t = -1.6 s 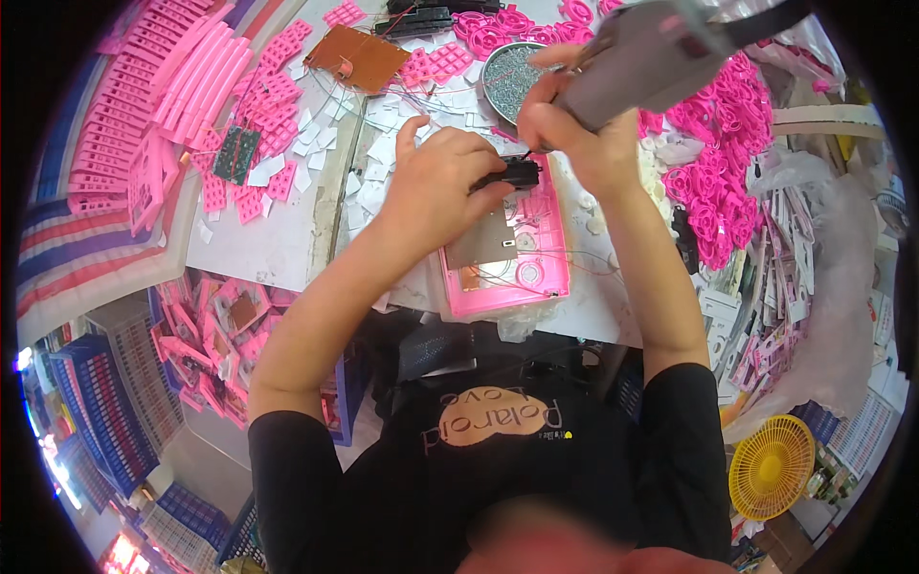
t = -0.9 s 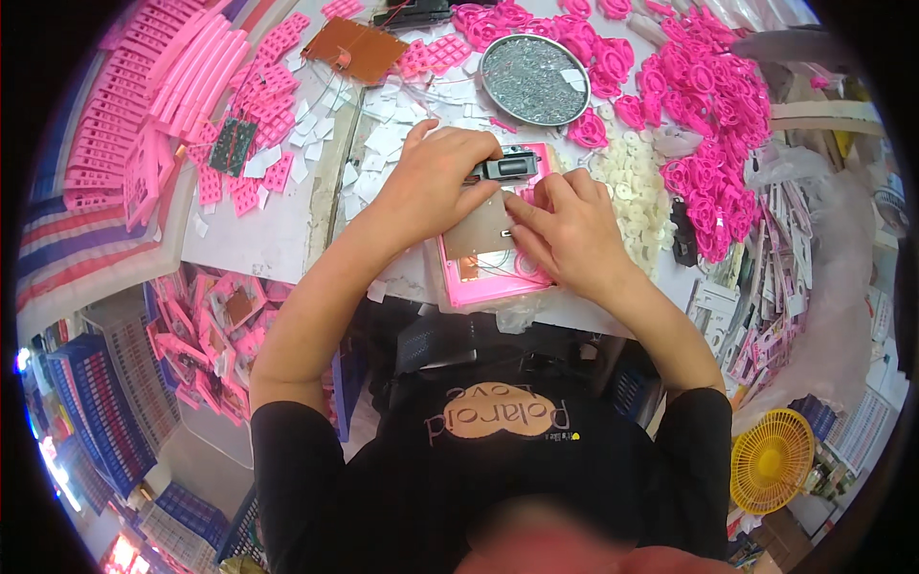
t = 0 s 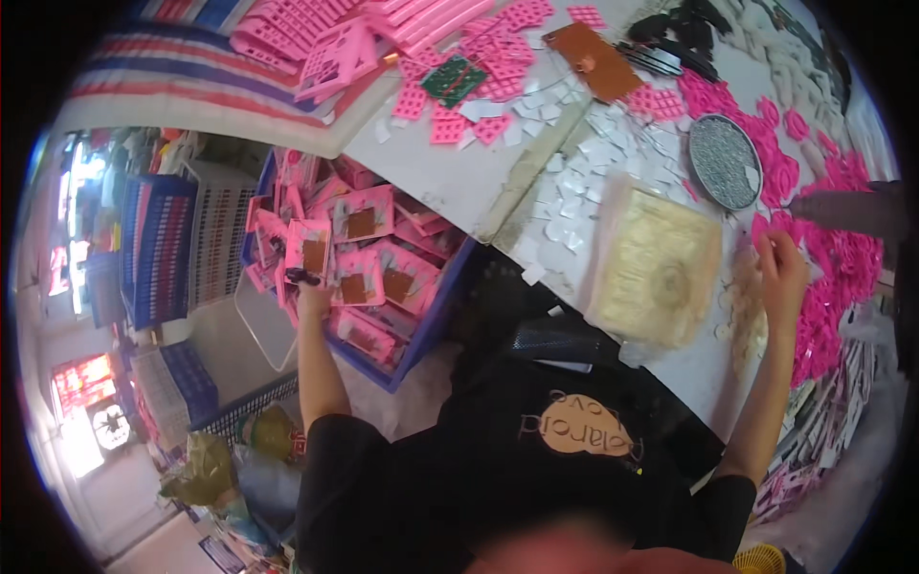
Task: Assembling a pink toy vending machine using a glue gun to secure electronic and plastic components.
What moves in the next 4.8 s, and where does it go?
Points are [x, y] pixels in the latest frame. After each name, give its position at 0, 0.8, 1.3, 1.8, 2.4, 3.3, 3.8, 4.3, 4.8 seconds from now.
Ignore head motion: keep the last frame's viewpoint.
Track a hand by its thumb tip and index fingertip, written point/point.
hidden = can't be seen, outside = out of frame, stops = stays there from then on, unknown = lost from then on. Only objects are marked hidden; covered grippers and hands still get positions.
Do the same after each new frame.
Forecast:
pink round knob: [765, 230] [671, 284] stops
pink plastic toy front panel: hidden hidden hidden hidden [493, 48] [689, 234] [687, 268] [679, 272] [676, 245]
Hello Kitty printed card: hidden hidden hidden hidden [861, 432] [662, 276] [660, 262] [658, 279] [664, 257]
left hand: [327, 280]/[315, 281] [631, 344]/[659, 305] outside outside [414, 68]/[410, 36] [636, 237]/[613, 149] [656, 279]/[625, 159] [650, 287]/[626, 173] [626, 160]/[638, 160]
right hand: [764, 243]/[764, 243] [676, 286]/[677, 276] [720, 313]/[728, 289] [738, 342]/[743, 326] [861, 442]/[868, 438] [719, 277]/[712, 237] [717, 305]/[716, 256] [675, 323]/[698, 256] [675, 339]/[685, 272]

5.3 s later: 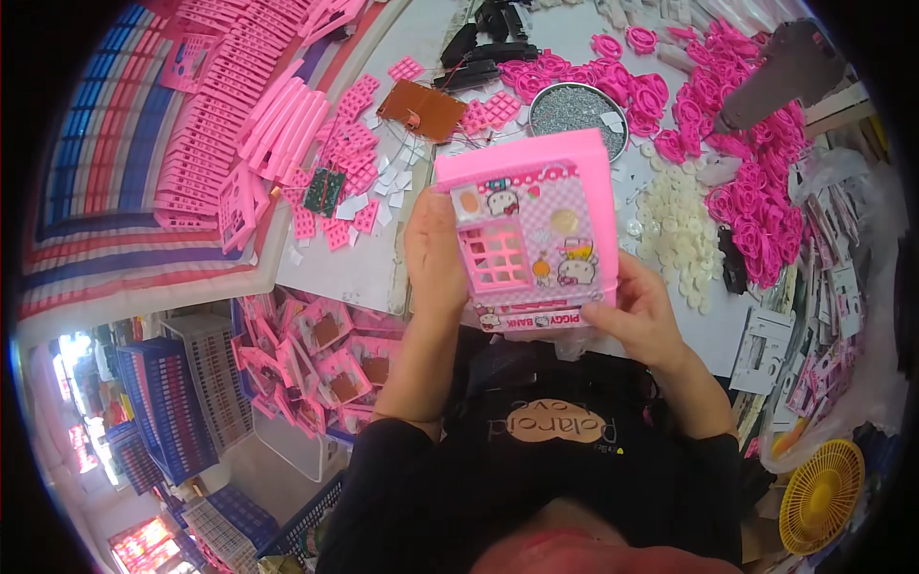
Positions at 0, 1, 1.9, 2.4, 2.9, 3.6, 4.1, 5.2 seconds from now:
grey electric screwdriver: [783, 75] [783, 75] [783, 75] [783, 75] [783, 75] [783, 75] [783, 75] [753, 254]
pink plastic toy front panel: [528, 230] [549, 206] [555, 261] stops
Hello Kitty printed card: [527, 250] [545, 225] hidden hidden hidden hidden hidden hidden
left hand: [427, 193]/[463, 184] [474, 222]/[485, 236] [553, 319]/[569, 285] [538, 332]/[558, 285] [549, 323]/[563, 286] [556, 311]/[563, 290] [554, 297]/[557, 274] [587, 271]/[591, 264]
right hand: [584, 320]/[573, 251] [592, 282]/[587, 229] [588, 276]/[579, 216] [612, 256]/[610, 208] [645, 281]/[651, 276] [593, 283]/[595, 270] [584, 268]/[585, 254] [686, 250]/[687, 195]

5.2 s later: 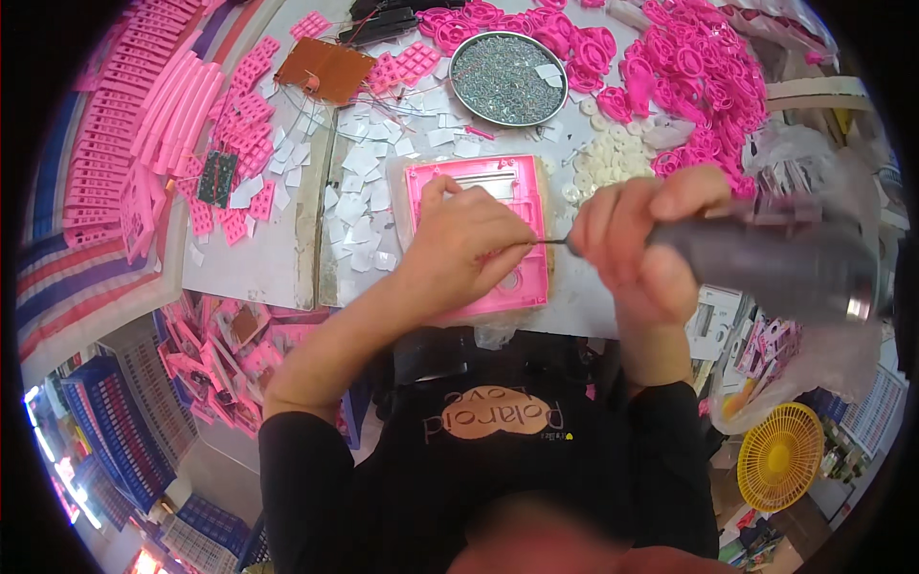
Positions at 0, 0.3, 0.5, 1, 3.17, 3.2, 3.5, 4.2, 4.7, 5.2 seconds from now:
grey electric screwdriver: [754, 265] [738, 276] [704, 256] [612, 286] [746, 48] stops
brown circuit board with wires: [314, 67] [314, 67] [314, 67] [314, 67] [314, 67] [314, 67] [317, 66] [333, 72] [386, 181] [464, 240]
left hand: [517, 246]/[523, 239] [518, 263]/[518, 254] [506, 269]/[503, 251] [496, 280]/[494, 265] [324, 204]/[319, 191] [306, 191]/[302, 180] [290, 69]/[278, 67] [297, 52]/[286, 39] [354, 196]/[375, 188] [295, 218]/[277, 192]
right hand: [662, 246]/[663, 173] [613, 281]/[632, 217] [570, 257]/[592, 211] [502, 268]/[518, 247] [462, 322]/[434, 239] [461, 327]/[434, 241] [461, 332]/[436, 241] [461, 326]/[432, 243] [451, 195]/[419, 188] [501, 256]/[484, 255]

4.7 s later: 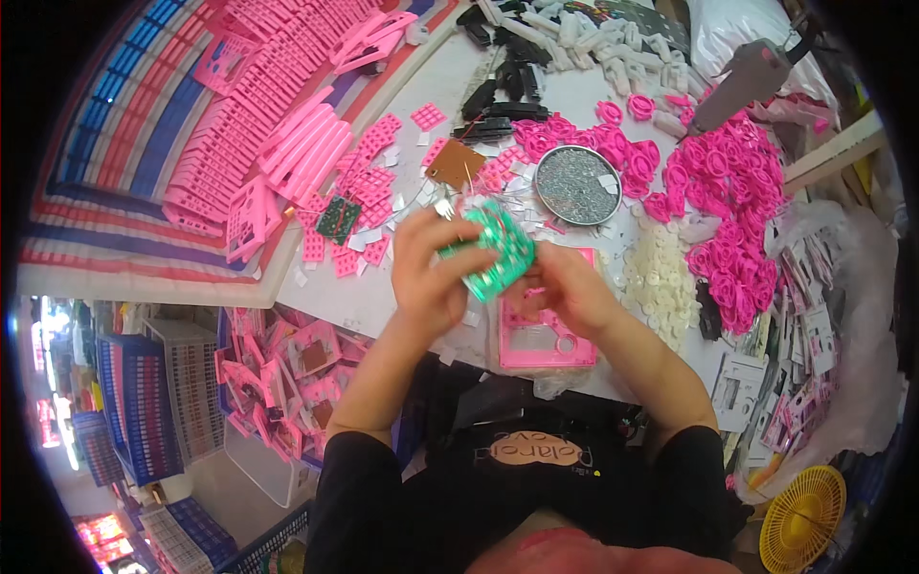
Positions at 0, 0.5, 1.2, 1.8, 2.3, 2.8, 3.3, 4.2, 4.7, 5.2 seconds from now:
brown circuit board with wires: [491, 250] [540, 296] [504, 263] [503, 272] [531, 292] [564, 394] [531, 308] [528, 302] stops
left hand: [468, 256]/[486, 252] [418, 263]/[411, 240] [485, 260]/[506, 249] [482, 278]/[510, 255] [508, 299]/[529, 286] [539, 400]/[549, 393] [502, 397]/[513, 376] [516, 358]/[519, 321] [509, 351]/[517, 322] [576, 199]/[572, 193]
right hand: [534, 267]/[511, 260] [565, 307]/[554, 303] [582, 254]/[546, 245] [539, 312]/[528, 258] [617, 291]/[612, 287] [628, 416]/[630, 354] [541, 300]/[535, 292] [542, 354]/[537, 308] stops

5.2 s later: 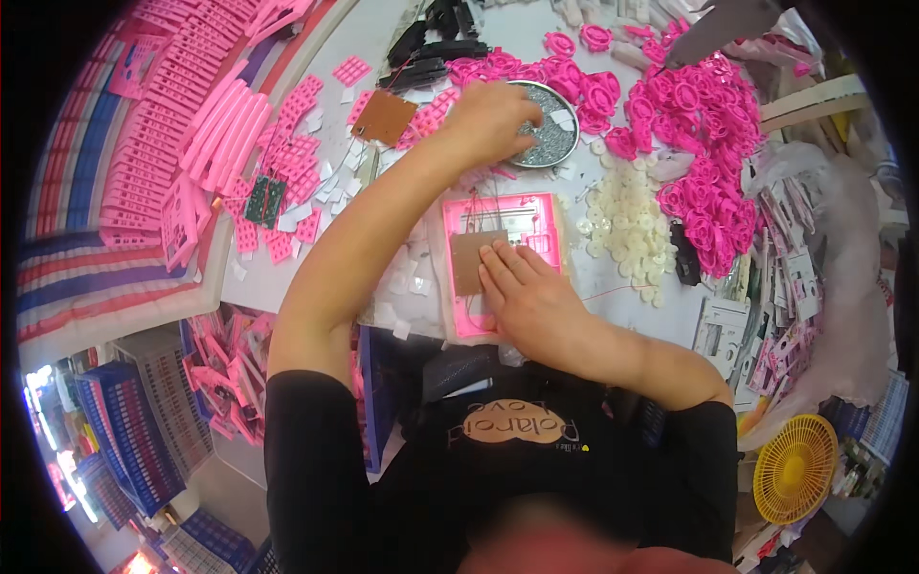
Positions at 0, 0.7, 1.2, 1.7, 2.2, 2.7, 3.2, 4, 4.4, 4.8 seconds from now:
grey electric screwdriver: [722, 26] [722, 26] [709, 58] [596, 226] [608, 216] [570, 219] [644, 267] [635, 270] [639, 265] [607, 270]
left hand: [530, 140]/[525, 133] [492, 243]/[489, 235] [486, 282]/[485, 276] [480, 286]/[482, 282] [481, 283]/[481, 285] [490, 288]/[482, 286] [505, 305]/[496, 296] [492, 305]/[482, 304] [488, 309]/[478, 307] [443, 288]/[427, 300]
right hand: [505, 310]/[488, 264] [504, 309]/[490, 265] [685, 80]/[674, 46] [507, 264]/[510, 225] [515, 233]/[523, 203] [485, 233]/[499, 217] [554, 309]/[546, 254] [524, 311]/[524, 263] [514, 307]/[518, 263] [484, 290]/[497, 260]

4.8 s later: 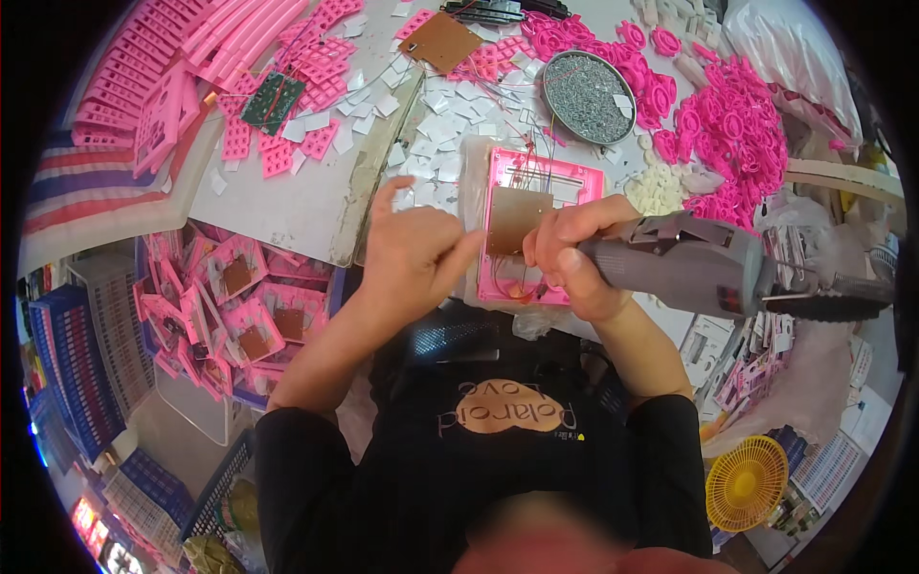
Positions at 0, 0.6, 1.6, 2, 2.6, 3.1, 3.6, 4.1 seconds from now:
grey electric screwdriver: [678, 264] [712, 279] [623, 191] [695, 127] [758, 116] stops
left hand: [474, 240]/[452, 251] [503, 261]/[507, 251] [495, 323]/[493, 301] [502, 311]/[503, 292] [475, 276]/[478, 268] [498, 274]/[497, 266] [482, 258]/[493, 250] [493, 263]/[497, 255]
right hand: [552, 253]/[568, 225] [592, 281]/[592, 232] [491, 193]/[509, 175] [536, 152]/[541, 116] [510, 273]/[506, 260] [517, 266]/[521, 256] [528, 259]/[533, 252] [527, 260]/[528, 250]

